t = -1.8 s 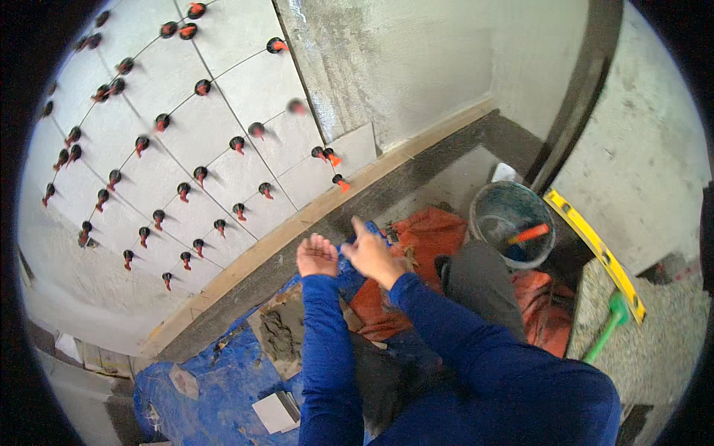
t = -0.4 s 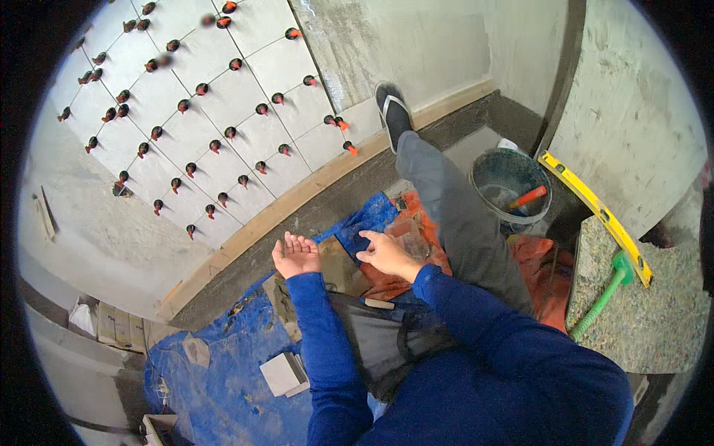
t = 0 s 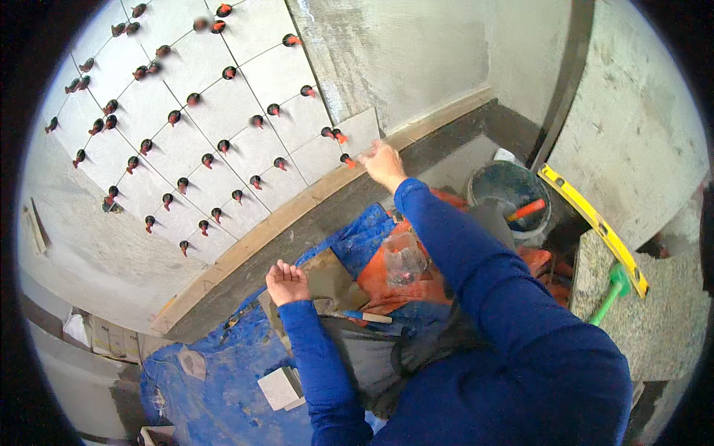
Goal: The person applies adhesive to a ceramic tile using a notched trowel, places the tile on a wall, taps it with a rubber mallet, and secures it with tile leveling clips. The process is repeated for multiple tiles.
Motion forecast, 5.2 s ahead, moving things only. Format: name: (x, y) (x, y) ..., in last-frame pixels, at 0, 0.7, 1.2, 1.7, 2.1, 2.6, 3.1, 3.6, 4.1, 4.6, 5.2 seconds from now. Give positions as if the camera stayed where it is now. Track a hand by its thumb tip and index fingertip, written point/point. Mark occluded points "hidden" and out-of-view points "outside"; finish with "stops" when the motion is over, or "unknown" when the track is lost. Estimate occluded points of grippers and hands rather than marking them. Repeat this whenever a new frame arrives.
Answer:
left hand: (270, 267)/(278, 262) (322, 214)/(331, 215) (327, 156)/(337, 153) (332, 147)/(334, 135) (334, 148)/(339, 138) (331, 141)/(337, 146) (326, 142)/(330, 146) (365, 113)/(378, 104) (353, 117)/(369, 117) (324, 135)/(351, 127) (324, 132)/(351, 126)
right hand: (358, 157)/(375, 143) (348, 130)/(370, 113) (344, 136)/(359, 120) (350, 129)/(361, 121) (345, 141)/(361, 124) (348, 139)/(360, 122) (349, 144)/(358, 123) (358, 137)/(372, 119) (356, 131)/(368, 125) (326, 147)/(333, 146) (326, 147)/(328, 149)

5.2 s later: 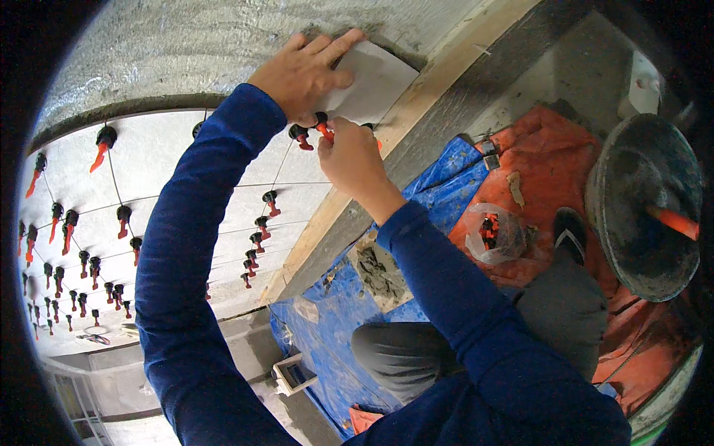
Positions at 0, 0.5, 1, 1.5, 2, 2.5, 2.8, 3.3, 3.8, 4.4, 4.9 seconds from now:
left hand: (305, 113)/(345, 80) (307, 111)/(350, 78) (311, 109)/(353, 76) (313, 110)/(349, 75) (312, 110)/(348, 73) (313, 111)/(348, 73) (314, 108)/(361, 67) (325, 91)/(363, 60) (341, 68)/(367, 54) (343, 68)/(365, 53) (324, 111)/(308, 104)
right hand: (320, 138)/(329, 132) (325, 141)/(330, 131) (328, 140)/(334, 138) (325, 136)/(336, 139) (329, 139)/(339, 140) (329, 138)/(340, 139) (335, 142)/(339, 139) (333, 144)/(343, 137) (335, 123)/(330, 130) (333, 122)/(328, 128) (331, 121)/(337, 141)

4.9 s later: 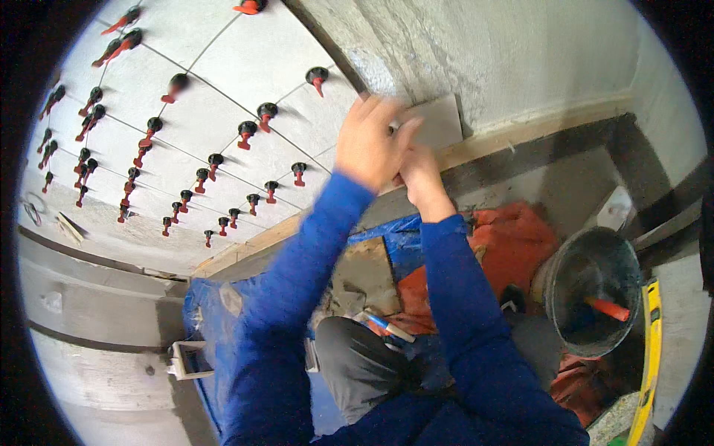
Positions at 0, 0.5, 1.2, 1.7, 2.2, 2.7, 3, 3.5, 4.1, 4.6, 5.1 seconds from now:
left hand: (406, 129)/(397, 116) (386, 138)/(404, 134) (390, 146)/(391, 140) (381, 147)/(393, 149) (390, 135)/(407, 141) (386, 126)/(395, 141) (380, 126)/(389, 144) (375, 130)/(384, 143) (379, 126)/(384, 139) (377, 188)/(384, 191) (366, 259)/(371, 255)
right hand: (390, 138)/(382, 155) (392, 149)/(401, 153) (389, 128)/(391, 145) (388, 130)/(397, 140) (403, 139)/(392, 145) (399, 141)/(389, 146) (393, 139)/(387, 152) (385, 141)/(380, 147) (384, 139)/(383, 148) (415, 149)/(410, 157) (434, 156)/(436, 155)

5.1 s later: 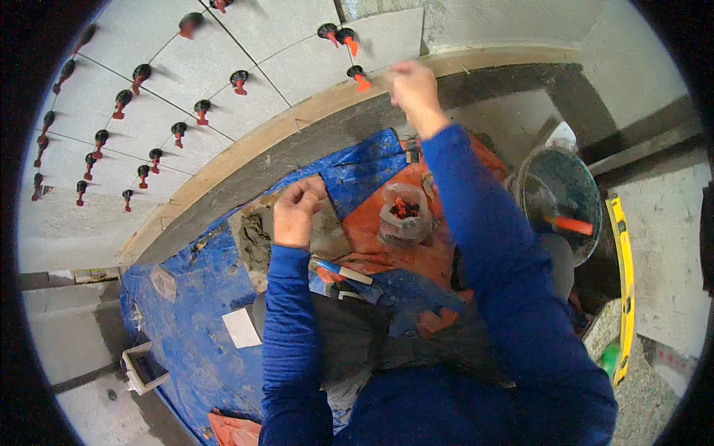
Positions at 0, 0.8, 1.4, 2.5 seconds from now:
left hand: (316, 184)/(320, 182) (314, 186)/(313, 187) (313, 190)/(312, 190) (269, 229)/(269, 222)
right hand: (389, 71)/(389, 72) (375, 38)/(419, 9) (371, 38)/(369, 7) (527, 210)/(526, 203)

